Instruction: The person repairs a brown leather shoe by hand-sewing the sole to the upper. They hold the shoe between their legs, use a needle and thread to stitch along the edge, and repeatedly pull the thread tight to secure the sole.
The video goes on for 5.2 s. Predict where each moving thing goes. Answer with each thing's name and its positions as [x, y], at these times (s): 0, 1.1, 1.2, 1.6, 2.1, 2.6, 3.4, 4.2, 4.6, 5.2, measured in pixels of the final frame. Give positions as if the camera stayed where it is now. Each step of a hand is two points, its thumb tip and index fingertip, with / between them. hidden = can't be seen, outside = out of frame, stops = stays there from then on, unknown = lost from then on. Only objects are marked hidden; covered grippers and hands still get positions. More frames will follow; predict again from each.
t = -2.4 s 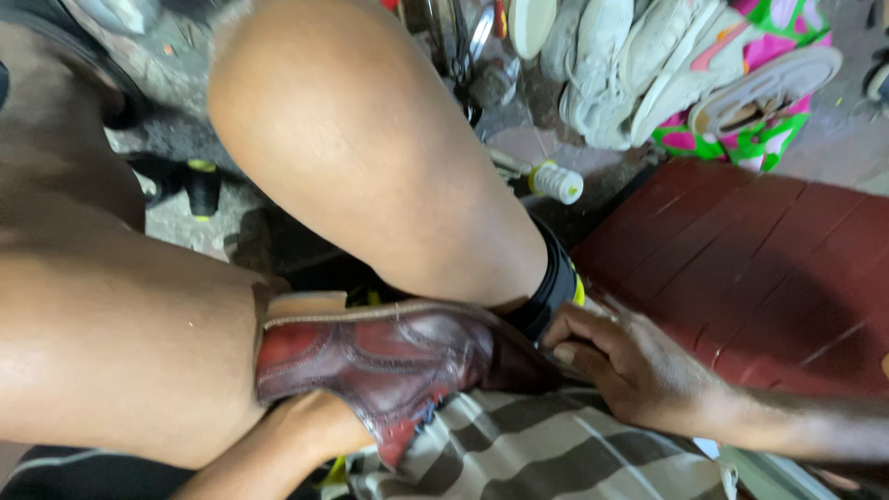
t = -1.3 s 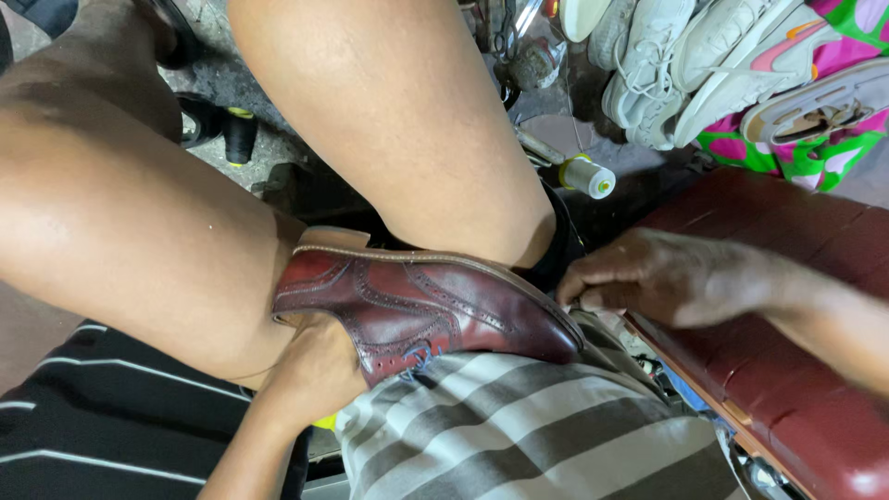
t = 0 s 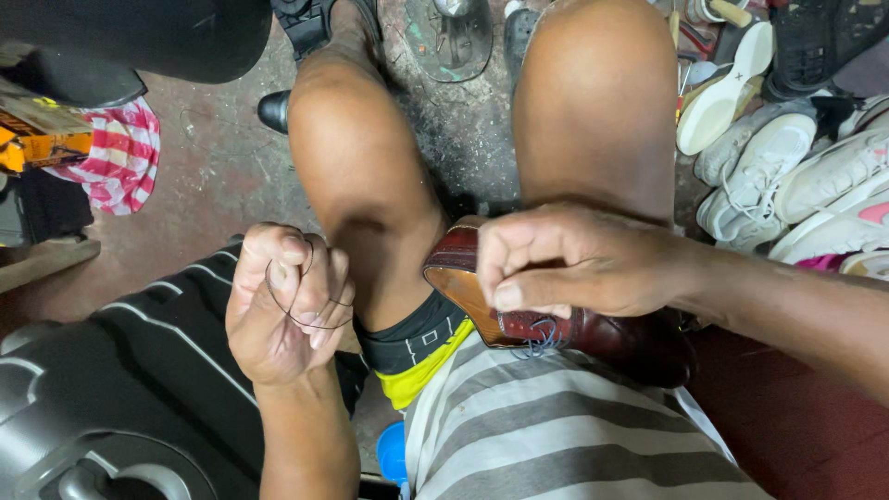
brown leather brogue shoe: [569, 317] [569, 317] [569, 317] [569, 317] [569, 317] [569, 317] [558, 267] [549, 255] [538, 268] [526, 261]
dark sewing thread: [299, 285] [352, 258] [359, 255] [407, 190] [436, 234] [404, 289] [375, 260] [363, 273] [359, 280] [373, 280]
brass-handled stitching awl: hidden hidden hidden [707, 300] [707, 300] [707, 300] [707, 300] [707, 300] [696, 285] [680, 264]
left hand: [269, 274]/[295, 264] [294, 227]/[305, 199] [308, 220]/[323, 196] [335, 222]/[352, 205] [408, 253]/[390, 204] [358, 319]/[369, 307] [476, 315]/[489, 288] [508, 330]/[511, 315] [521, 330]/[534, 314] [560, 305]/[571, 300]
right hand: [499, 301]/[500, 304] [373, 306]/[384, 254] [371, 294]/[383, 249] [459, 185]/[469, 181] [449, 243]/[468, 233] [474, 259]/[484, 241] [500, 384]/[489, 350] [525, 390]/[516, 376] [623, 347]/[633, 265] [582, 324]/[601, 260]

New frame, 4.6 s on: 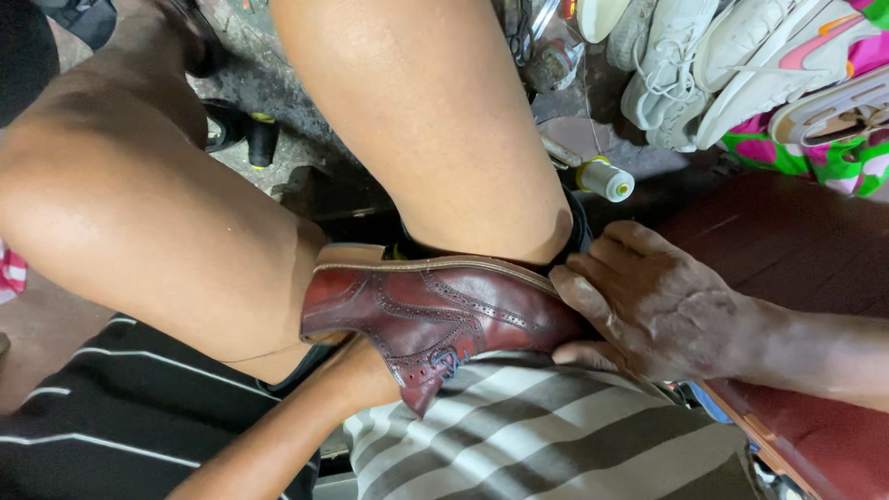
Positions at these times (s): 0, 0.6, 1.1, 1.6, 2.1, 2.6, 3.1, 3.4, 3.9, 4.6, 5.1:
brown leather brogue shoe: [438, 312] [419, 311] [423, 306] [432, 303] [438, 300] [435, 302] [446, 304] [454, 307] [444, 304] [433, 299] [430, 287]
brass-handled stitching awl: [633, 264] [616, 237] hidden hidden hidden hidden hidden hidden hidden hidden hidden
left hand: [460, 348]/[474, 321] [483, 330]/[500, 310] [465, 335]/[484, 305] [467, 345]/[487, 309] [460, 356]/[480, 316] [447, 365]/[460, 337] [439, 371]/[439, 354] [442, 376]/[440, 361] [449, 370]/[460, 351] [492, 323]/[505, 311] [487, 321]/[484, 335]
right hand: [561, 361]/[554, 266] [519, 333]/[524, 258] [552, 363]/[545, 276] [529, 325]/[544, 269] [537, 322]/[548, 261] [543, 318]/[560, 269] [564, 334]/[574, 271] [625, 338]/[599, 280] [627, 303]/[584, 275] [594, 317]/[575, 296] [593, 305]/[583, 296]

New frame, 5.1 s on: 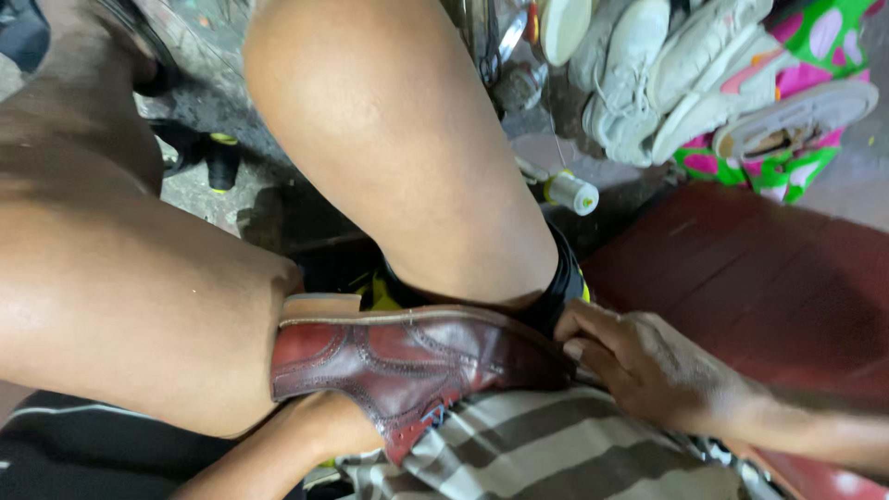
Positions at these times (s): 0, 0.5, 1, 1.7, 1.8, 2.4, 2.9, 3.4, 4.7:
brown leather brogue shoe: [413, 361] [412, 358] [412, 341] [424, 361] [427, 360] [419, 365] [418, 364] [419, 359] [420, 353]
left hand: [471, 376]/[469, 388] [464, 380]/[479, 358] [455, 370]/[465, 357] [449, 397]/[476, 376] [450, 396]/[463, 372] [471, 397]/[487, 372] [474, 393]/[489, 383] [470, 381]/[480, 382] [478, 375]/[496, 351]
right hand: [570, 346]/[560, 336] [565, 354]/[564, 350] [571, 338]/[563, 328] [608, 345]/[577, 321] [605, 341]/[570, 324] [591, 350]/[570, 342] [579, 347]/[561, 338] [568, 334]/[555, 335] [577, 338]/[565, 341]

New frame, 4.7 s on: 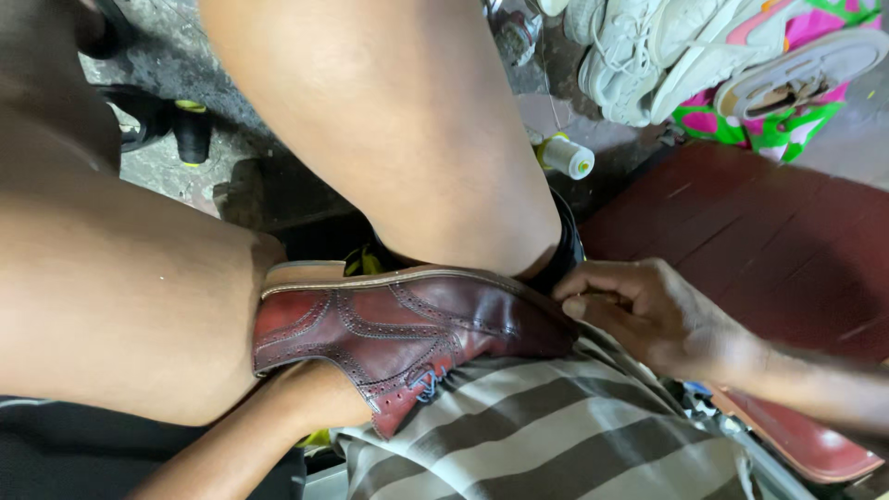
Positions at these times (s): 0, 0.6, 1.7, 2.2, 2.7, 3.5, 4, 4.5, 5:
brown leather brogue shoe: [406, 328] [395, 351] [359, 490] [359, 490] [359, 490] [346, 411] [417, 355] [432, 327] [407, 338]
dark sewing thread: hidden hidden [221, 466] [203, 446] [336, 399] [176, 457] [192, 455] [240, 398] [241, 419]
left hand: [469, 349]/[488, 323] [351, 434]/[358, 395] [206, 458]/[206, 426] [167, 439]/[177, 432] [340, 458]/[301, 396] [324, 441]/[330, 426] [308, 432]/[308, 411] [410, 397]/[395, 383] [436, 387]/[442, 360]
right hand: [574, 308]/[561, 312] [518, 369]/[476, 284] [400, 391]/[412, 389] [447, 276]/[424, 308] [423, 381]/[411, 398] [395, 437]/[384, 418] [392, 454]/[358, 405] outside/[415, 484] [514, 457]/[464, 389]

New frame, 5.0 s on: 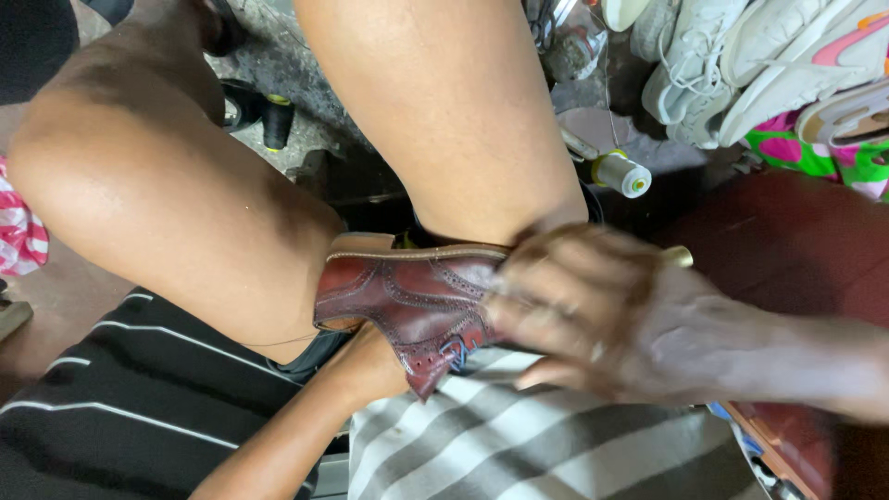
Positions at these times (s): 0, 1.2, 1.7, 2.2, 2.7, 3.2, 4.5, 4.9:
left hand: [459, 348]/[467, 326] [478, 336]/[503, 295] [475, 342]/[508, 303] [461, 358]/[511, 321] [486, 327]/[526, 296] [454, 343]/[484, 313] [452, 355]/[489, 324] [435, 373]/[443, 350]
right hand: [528, 393]/[489, 309] [555, 310]/[526, 236] [541, 311]/[523, 238] [581, 351]/[583, 249] [542, 282]/[564, 249] [544, 280]/[563, 246] [548, 303]/[571, 267] [541, 312]/[573, 279]

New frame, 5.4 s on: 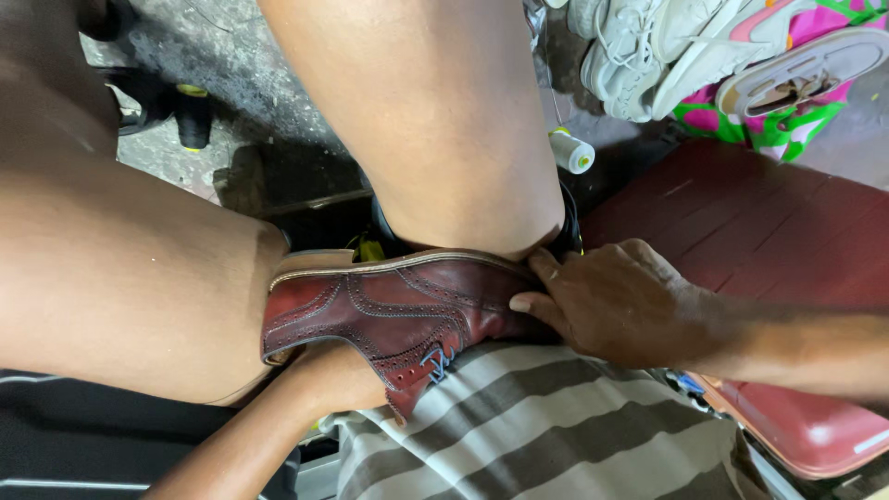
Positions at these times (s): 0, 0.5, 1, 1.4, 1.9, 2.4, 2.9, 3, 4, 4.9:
brown leather brogue shoe: [406, 312] [423, 307] [409, 308] [432, 302] [403, 299] [401, 311] [402, 306] stops
left hand: [414, 378]/[420, 354] [403, 360]/[409, 336] [398, 350]/[414, 318] [481, 354]/[541, 314] [437, 337]/[459, 304] [465, 314]/[456, 332] [442, 339]/[466, 302] [455, 331]/[469, 309] [458, 312]/[447, 324] [404, 363]/[411, 321]
right hand: [516, 301]/[539, 260] [577, 312]/[566, 286] [576, 303]/[560, 295] [575, 283]/[555, 276] [559, 277]/[549, 271] [557, 281]/[543, 275] [557, 282]/[545, 276] [558, 278]/[545, 272] [555, 277]/[547, 267] [583, 280]/[554, 259]

